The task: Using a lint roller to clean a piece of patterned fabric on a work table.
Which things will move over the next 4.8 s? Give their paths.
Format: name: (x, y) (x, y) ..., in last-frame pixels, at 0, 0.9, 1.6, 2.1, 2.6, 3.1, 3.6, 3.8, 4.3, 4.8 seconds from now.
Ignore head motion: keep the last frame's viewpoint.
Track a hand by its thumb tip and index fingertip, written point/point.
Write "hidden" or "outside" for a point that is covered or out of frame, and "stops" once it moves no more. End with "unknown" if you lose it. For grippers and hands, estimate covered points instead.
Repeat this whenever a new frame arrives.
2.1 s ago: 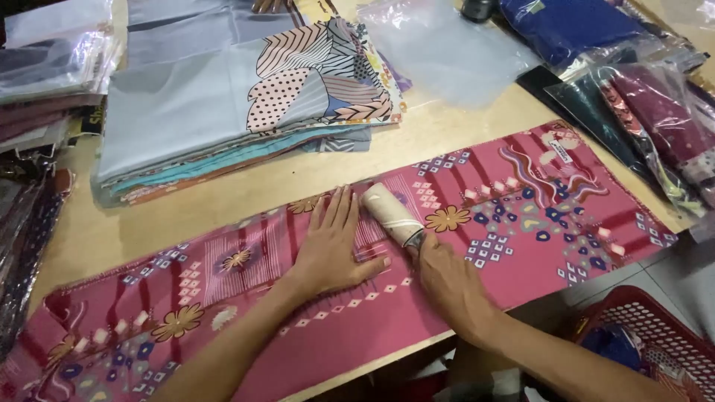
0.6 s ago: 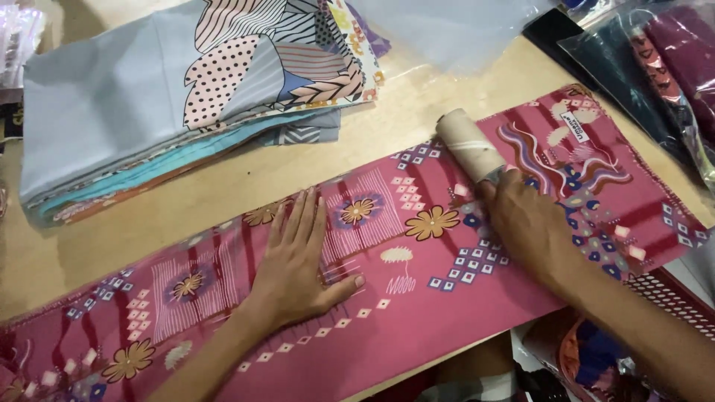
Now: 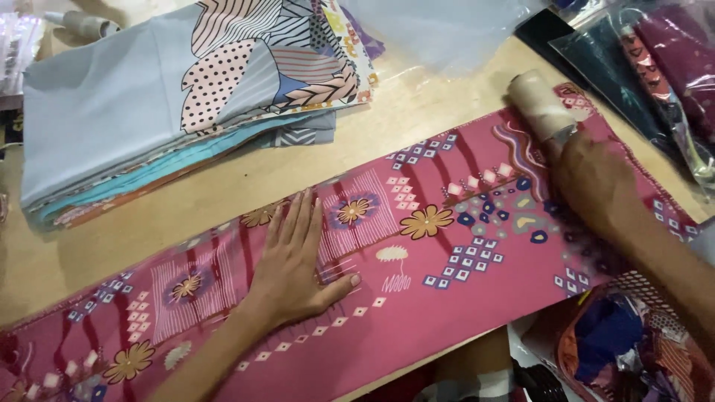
lint roller with beige roll and gray handle: (543, 111) (555, 109) (393, 262) (445, 213) (527, 162) (575, 140) (613, 130) (613, 130) (490, 225) (422, 290)
left hand: (359, 279)/(320, 200) (355, 281)/(317, 204) (357, 278)/(318, 201) (360, 273)/(316, 203) (359, 277)/(317, 203) (357, 277)/(318, 205) (354, 279)/(316, 203) (351, 280)/(315, 205) (374, 356)/(351, 237) (388, 370)/(372, 253)
right hand: (547, 142)/(579, 153) (565, 149)/(573, 164) (411, 303)/(441, 305) (460, 257)/(490, 262) (538, 200)/(561, 218) (580, 176)/(610, 190) (611, 160)/(639, 187) (614, 161)/(637, 186) (510, 275)/(537, 278) (439, 341)/(465, 334)

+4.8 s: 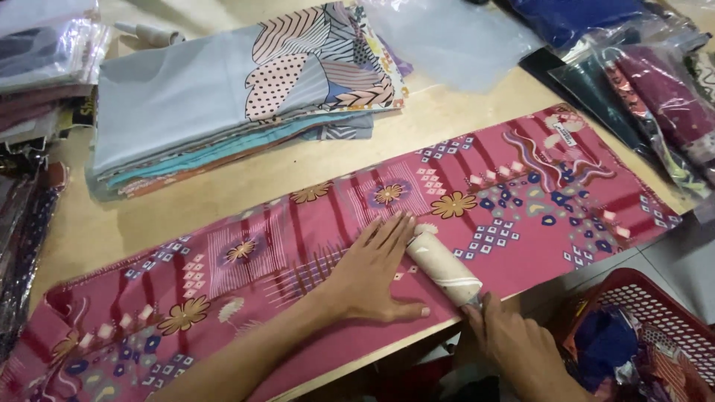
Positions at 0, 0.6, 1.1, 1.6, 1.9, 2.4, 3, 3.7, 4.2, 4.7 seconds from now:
lint roller with beige roll and gray handle: (447, 271) (498, 232) (583, 193) (647, 181) (649, 178) (589, 203) (466, 280) (534, 236) (653, 195) (657, 186)
left hand: (433, 315)/(415, 222) (432, 312)/(431, 230) (433, 312)/(429, 227) (432, 315)/(428, 230) (431, 320)/(427, 234) (430, 320)/(429, 236) (431, 315)/(420, 225) (430, 320)/(425, 221) (431, 320)/(428, 220) (430, 327)/(420, 229)
right hand: (465, 314)/(487, 311) (512, 270)/(536, 284) (584, 231)/(614, 245) (645, 209)/(677, 230) (647, 204)/(673, 231) (602, 246)/(622, 260) (486, 322)/(507, 316) (554, 277)/(576, 284) (634, 255)/(661, 234) (664, 216)/(680, 242)

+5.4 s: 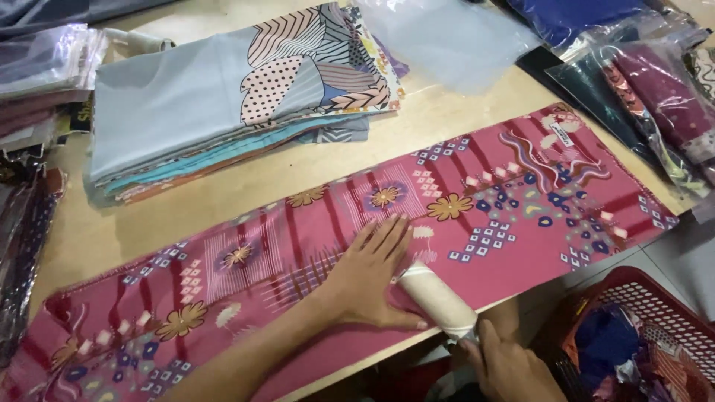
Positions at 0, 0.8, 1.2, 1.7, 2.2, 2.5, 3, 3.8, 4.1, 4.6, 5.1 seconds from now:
lint roller with beige roll and gray handle: (441, 304) (516, 240) (573, 212) (654, 192) (660, 193) (528, 238) (457, 300) (565, 224) (623, 203) (666, 193) (562, 224)
right hand: (462, 345)/(484, 343) (531, 284)/(556, 284) (582, 250)/(610, 260) (657, 223)/(683, 246) (663, 221)/(686, 242) (546, 281)/(563, 295) (476, 340)/(500, 305) (574, 259)/(604, 259) (629, 236)/(655, 255) (671, 224)/(695, 246) (576, 268)/(595, 280)

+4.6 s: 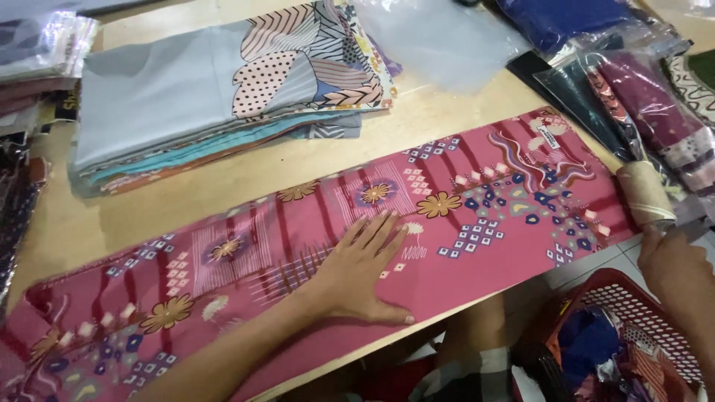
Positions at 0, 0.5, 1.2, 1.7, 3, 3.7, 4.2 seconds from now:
lint roller with beige roll and gray handle: (646, 197) (547, 225) (453, 283) (538, 228) (635, 195) (438, 229) (479, 200)
left hand: (412, 324)/(409, 228) (408, 329)/(407, 231) (412, 324)/(406, 226) (413, 325)/(410, 223) (412, 328)/(407, 232) (405, 275)/(380, 207) (404, 268)/(387, 203)
right hand: (650, 227)/(672, 248) (560, 267)/(577, 280) (474, 324)/(491, 316) (551, 264)/(576, 276) (637, 225)/(646, 255) (454, 264)/(482, 271) (493, 234)/(515, 241)

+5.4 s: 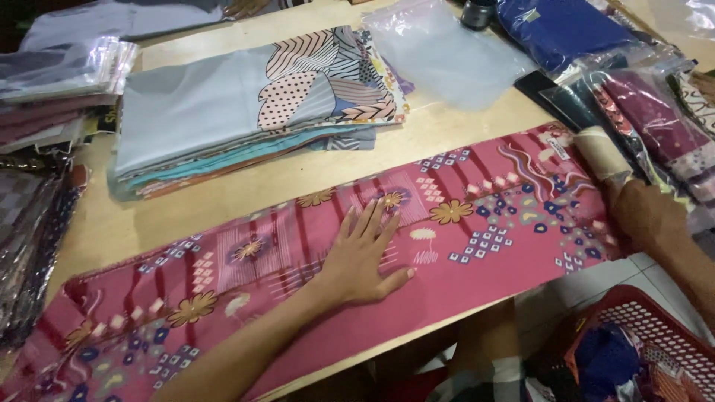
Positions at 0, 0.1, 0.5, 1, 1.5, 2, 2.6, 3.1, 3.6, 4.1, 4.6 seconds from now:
lint roller with beige roll and gray handle: (603, 156) (603, 155) (510, 186) (418, 236) (458, 195) (533, 148) (578, 135) (500, 146) (415, 212) (475, 170) (580, 137)
left hand: (414, 272)/(399, 212) (414, 272)/(398, 212) (404, 257)/(386, 198) (403, 263)/(380, 199) (405, 257)/(381, 192) (404, 262)/(383, 192) (402, 258)/(381, 196) (401, 266)/(379, 201) (401, 265)/(378, 201) (403, 263)/(379, 199) (403, 256)/(380, 192)
right hand: (607, 180)/(632, 200) (608, 177)/(632, 202) (528, 216)/(549, 234) (440, 266)/(467, 268) (475, 222)/(499, 229) (542, 170)/(567, 190) (581, 155)/(601, 179) (510, 187)/(524, 203) (428, 241)/(455, 251) (476, 196)/(509, 212) (583, 158)/(608, 176)

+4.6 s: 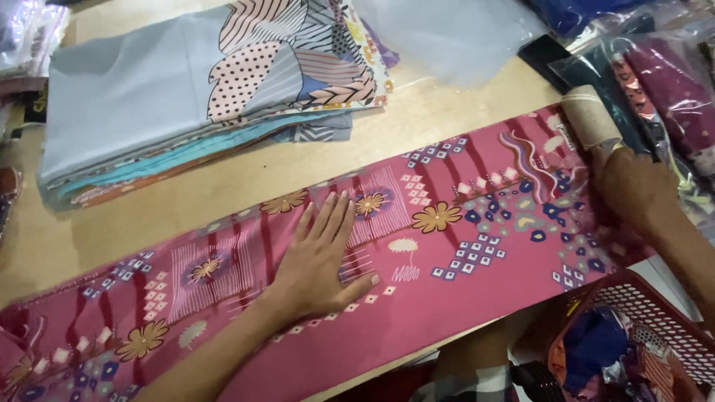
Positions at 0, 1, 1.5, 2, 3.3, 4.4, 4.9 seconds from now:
lint roller with beige roll and gray handle: (592, 122) (595, 122) (517, 138) (326, 238) (564, 117) (379, 311) (409, 295)
left hand: (380, 277)/(353, 202) (357, 281)/(343, 215) (321, 277)/(300, 218) (320, 276)/(287, 215) (324, 268)/(286, 205) (354, 384)/(324, 246) (359, 359)/(353, 258)
right hand: (594, 149)/(620, 168) (597, 147)/(616, 170) (521, 193)/(528, 198) (349, 282)/(371, 253) (569, 149)/(586, 165) (393, 356)/(422, 337) (421, 338)/(456, 337)

